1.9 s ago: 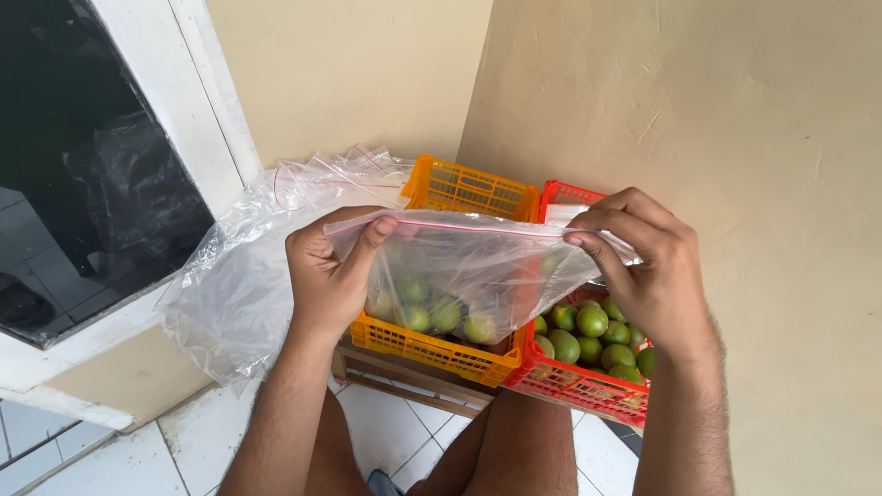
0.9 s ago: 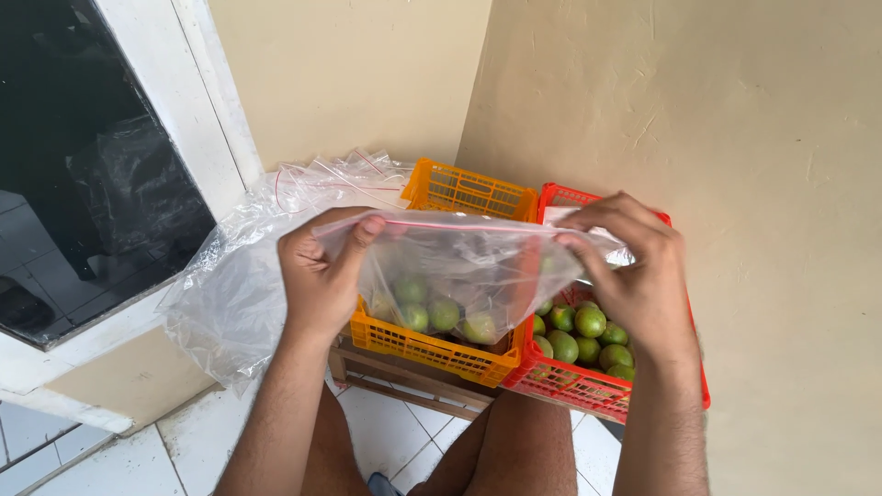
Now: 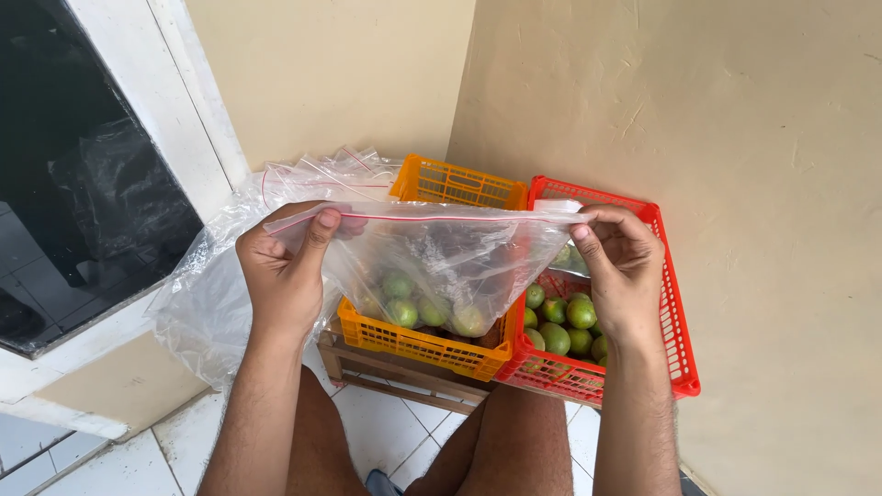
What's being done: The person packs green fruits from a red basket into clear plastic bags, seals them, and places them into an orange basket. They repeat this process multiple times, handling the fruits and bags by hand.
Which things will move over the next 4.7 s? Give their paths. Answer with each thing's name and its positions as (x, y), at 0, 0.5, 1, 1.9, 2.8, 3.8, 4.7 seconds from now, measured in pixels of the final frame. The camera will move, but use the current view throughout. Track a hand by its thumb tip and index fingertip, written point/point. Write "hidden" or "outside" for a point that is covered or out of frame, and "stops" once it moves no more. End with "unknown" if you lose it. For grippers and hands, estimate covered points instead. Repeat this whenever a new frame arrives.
clear zip bag filled with green fruits: (438, 269) (438, 275) (437, 276) (434, 282) (436, 304) (435, 303) (431, 290)
left hand: (340, 209)/(347, 211) (347, 212)/(353, 215) (345, 218)/(352, 218) (322, 231)/(325, 224) (305, 303)/(311, 296) (335, 276)/(343, 268) (350, 247)/(360, 241)
right hand: (573, 226)/(579, 219) (561, 220)/(570, 196) (565, 230)/(556, 236) (555, 234)/(558, 225) (541, 302)/(538, 293) (546, 291)/(538, 281) (518, 262)/(508, 262)

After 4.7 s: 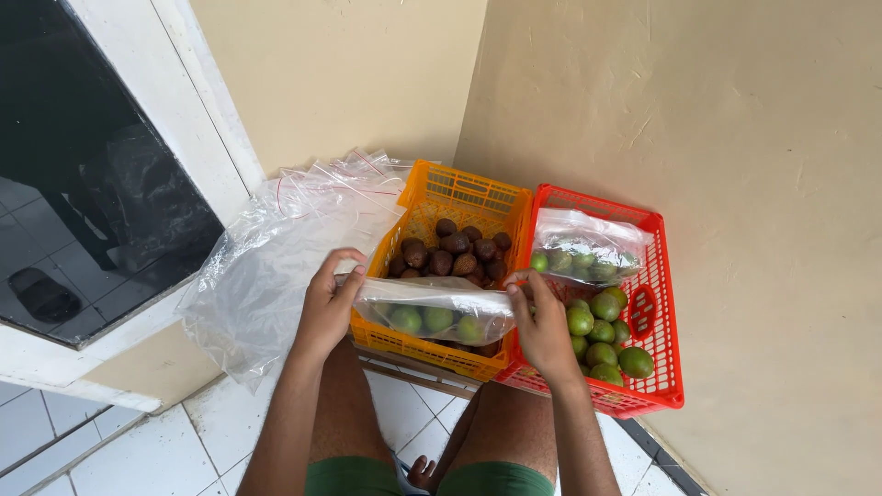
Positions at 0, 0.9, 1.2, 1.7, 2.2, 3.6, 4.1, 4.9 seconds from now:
clear zip bag filled with green fruits: (431, 310) (426, 314) (424, 312) (427, 305) (433, 300) (464, 207) stops
left hand: (358, 269)/(368, 262) (400, 282)/(410, 275) (411, 271)/(417, 241) (428, 349)/(428, 256) (421, 335)/(430, 262) (453, 225)/(461, 184) (454, 217)/(464, 163) (464, 192)/(465, 171)
right hand: (514, 287)/(504, 285) (442, 303)/(441, 295) (412, 337)/(432, 270) (415, 353)/(430, 272) (421, 331)/(436, 257) (467, 226)/(469, 187) (471, 214)/(470, 182) (464, 194)/(469, 189)

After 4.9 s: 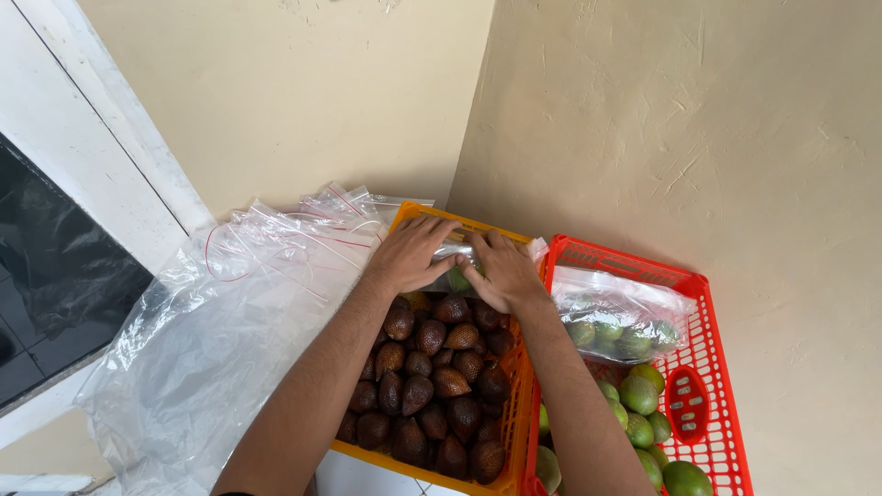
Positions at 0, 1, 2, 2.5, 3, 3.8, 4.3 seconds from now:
clear zip bag filled with green fruits: (458, 265) (448, 268) (463, 282) stops
empty clear zip bag: hidden (293, 305) (314, 267) (347, 265) (466, 325) (474, 344) (473, 327)
left hand: (459, 255)/(460, 226) (412, 350)/(371, 288) (392, 324)/(367, 275) (385, 342)/(397, 325) (429, 387)/(447, 404) (464, 491)/(450, 395) (451, 440)/(454, 425)
right hand: (459, 256)/(466, 246) (493, 248)/(493, 237) (640, 476)/(635, 457) (631, 471)/(628, 455) (573, 428)/(626, 370) (544, 432)/(577, 398) (557, 431)/(574, 416)

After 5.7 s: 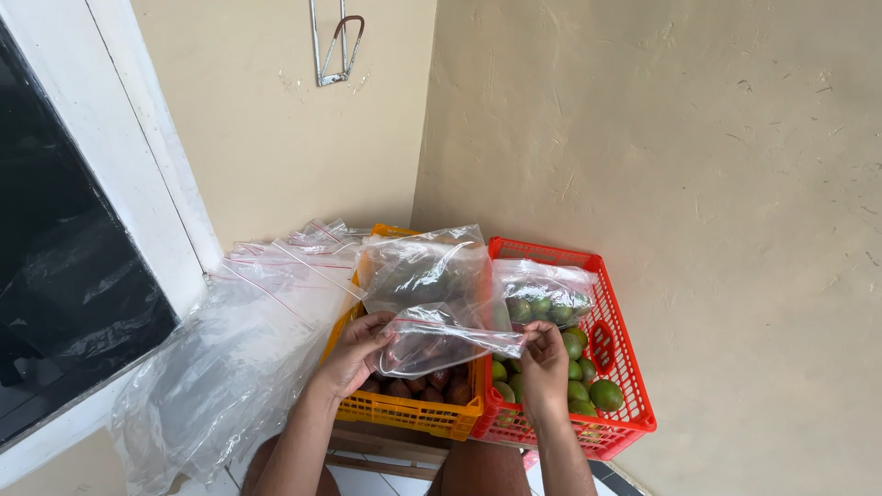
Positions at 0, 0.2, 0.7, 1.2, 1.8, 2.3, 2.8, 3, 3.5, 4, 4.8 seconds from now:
empty clear zip bag: (434, 303) (433, 311) (440, 311) (443, 310) (443, 300) (448, 315) (456, 322) (462, 321) (439, 318) (446, 326) (502, 347)
left hand: (392, 334)/(401, 320) (396, 339)/(404, 332) (398, 319)/(400, 319) (393, 315)/(394, 318) (377, 309)/(383, 306) (357, 315)/(362, 307) (362, 329)/(370, 309) (387, 345)/(396, 317) (361, 315)/(367, 300) (387, 314)/(393, 300) (354, 360)/(361, 366)
right hand: (519, 351)/(526, 330) (516, 340)/(510, 326) (522, 338)/(516, 324) (507, 353)/(528, 337) (511, 343)/(521, 343) (519, 345)/(518, 331) (532, 329)/(520, 322) (548, 325)/(532, 324) (497, 343)/(504, 330) (520, 334)/(524, 321) (609, 383)/(628, 354)

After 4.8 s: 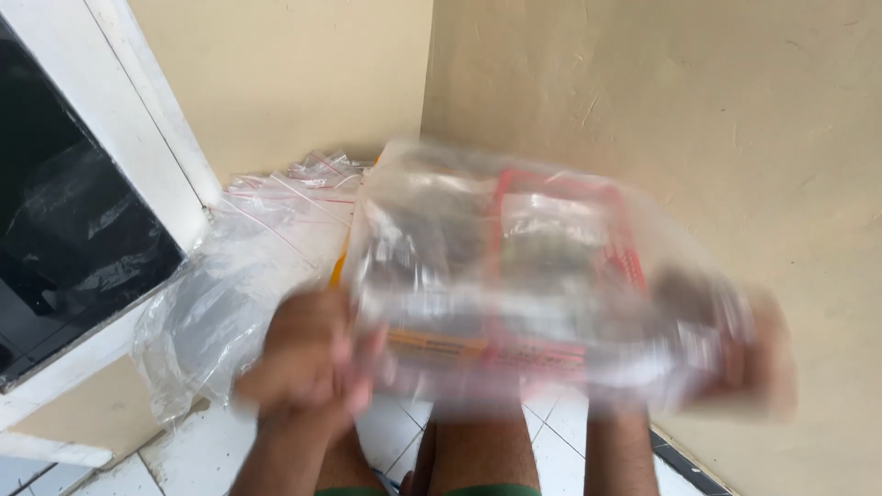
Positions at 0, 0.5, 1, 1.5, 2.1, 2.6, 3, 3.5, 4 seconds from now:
empty clear zip bag: (517, 282) (447, 253) (443, 248) (454, 238) (441, 228) (456, 225) (460, 240) (458, 242) (465, 239)
left hand: (363, 294)/(371, 300) (387, 261)/(383, 253) (377, 263)/(384, 252) (394, 269)/(392, 252) (413, 267)/(405, 241) (368, 267)/(367, 260) (391, 272)/(386, 267) (379, 247)/(393, 279) (405, 275)/(387, 267)
right hand: (627, 319)/(649, 291) (502, 307)/(508, 265) (519, 295)/(515, 261) (526, 284)/(523, 276) (518, 279)/(506, 259) (545, 296)/(538, 265) (531, 276)/(532, 270) (524, 286)/(539, 244) (526, 279)/(549, 248)

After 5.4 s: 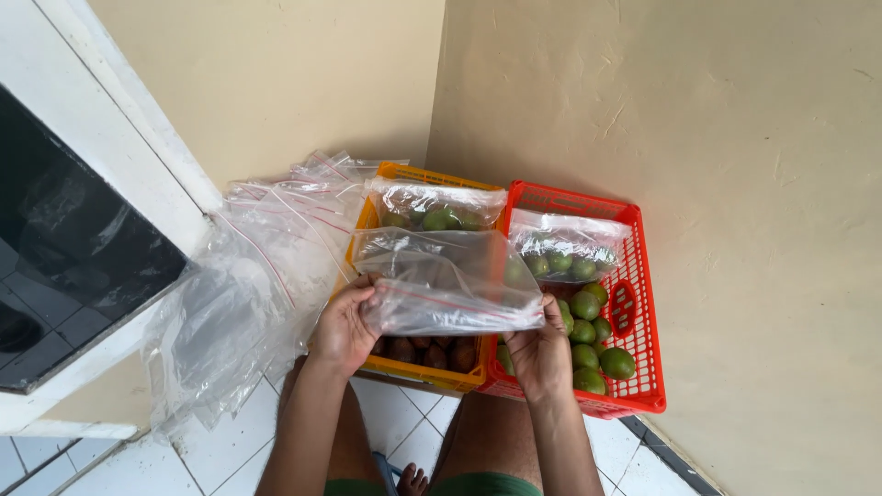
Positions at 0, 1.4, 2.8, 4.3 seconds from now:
empty clear zip bag: (444, 284) (435, 274) (426, 341) (442, 308)
left hand: (368, 289)/(376, 282) (386, 318)/(381, 295) (331, 344)/(349, 291) (392, 317)/(381, 298)
right hand: (527, 313)/(541, 307) (491, 316)/(498, 298) (534, 382)/(491, 332) (495, 338)/(512, 316)

